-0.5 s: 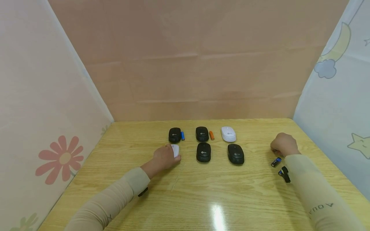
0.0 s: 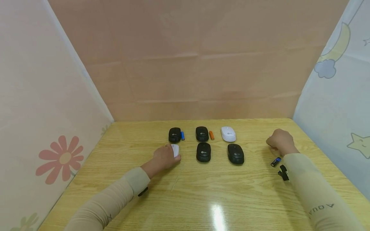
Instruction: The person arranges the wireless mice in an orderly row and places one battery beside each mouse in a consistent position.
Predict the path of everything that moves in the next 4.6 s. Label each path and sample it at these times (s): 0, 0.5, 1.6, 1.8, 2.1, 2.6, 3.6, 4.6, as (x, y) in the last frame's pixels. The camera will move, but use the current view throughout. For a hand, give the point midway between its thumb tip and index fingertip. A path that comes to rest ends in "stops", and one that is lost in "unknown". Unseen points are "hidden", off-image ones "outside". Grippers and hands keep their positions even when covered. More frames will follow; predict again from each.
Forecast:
light blue battery: hidden (256, 132) (245, 134) (243, 134) (241, 134) stops
right hand: (280, 146) (263, 141) (252, 142) (253, 141) (250, 141) (247, 139) stops

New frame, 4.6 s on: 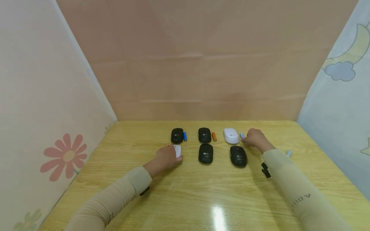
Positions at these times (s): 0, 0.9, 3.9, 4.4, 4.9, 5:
pale grey battery: (289, 154) hidden hidden hidden (268, 140) (265, 139)
right hand: (250, 143) (264, 138) unknown

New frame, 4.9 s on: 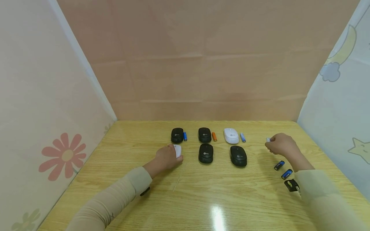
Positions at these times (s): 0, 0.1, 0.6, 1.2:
pale grey battery: (268, 140) (265, 139) (245, 139) hidden
right hand: (272, 149) (270, 147) (250, 143) unknown

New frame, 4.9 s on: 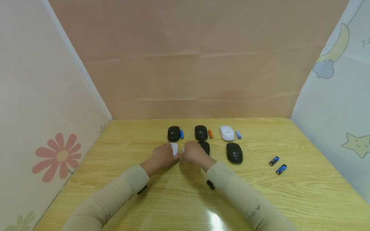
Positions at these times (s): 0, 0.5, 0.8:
right hand: (188, 157) (195, 147) unknown

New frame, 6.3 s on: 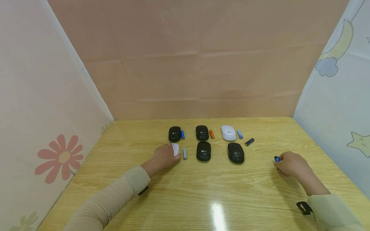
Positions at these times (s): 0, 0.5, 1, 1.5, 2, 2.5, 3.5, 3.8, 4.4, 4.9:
blue and black battery: hidden (267, 154) (250, 147) (232, 145) (218, 147) (214, 149) hidden hidden (213, 150) (214, 153)

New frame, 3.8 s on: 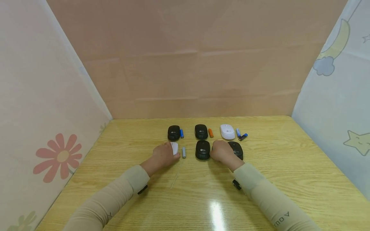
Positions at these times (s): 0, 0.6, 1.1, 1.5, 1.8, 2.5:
right hand: (219, 156) (218, 155) (224, 147) (241, 138) (247, 137) (246, 139)

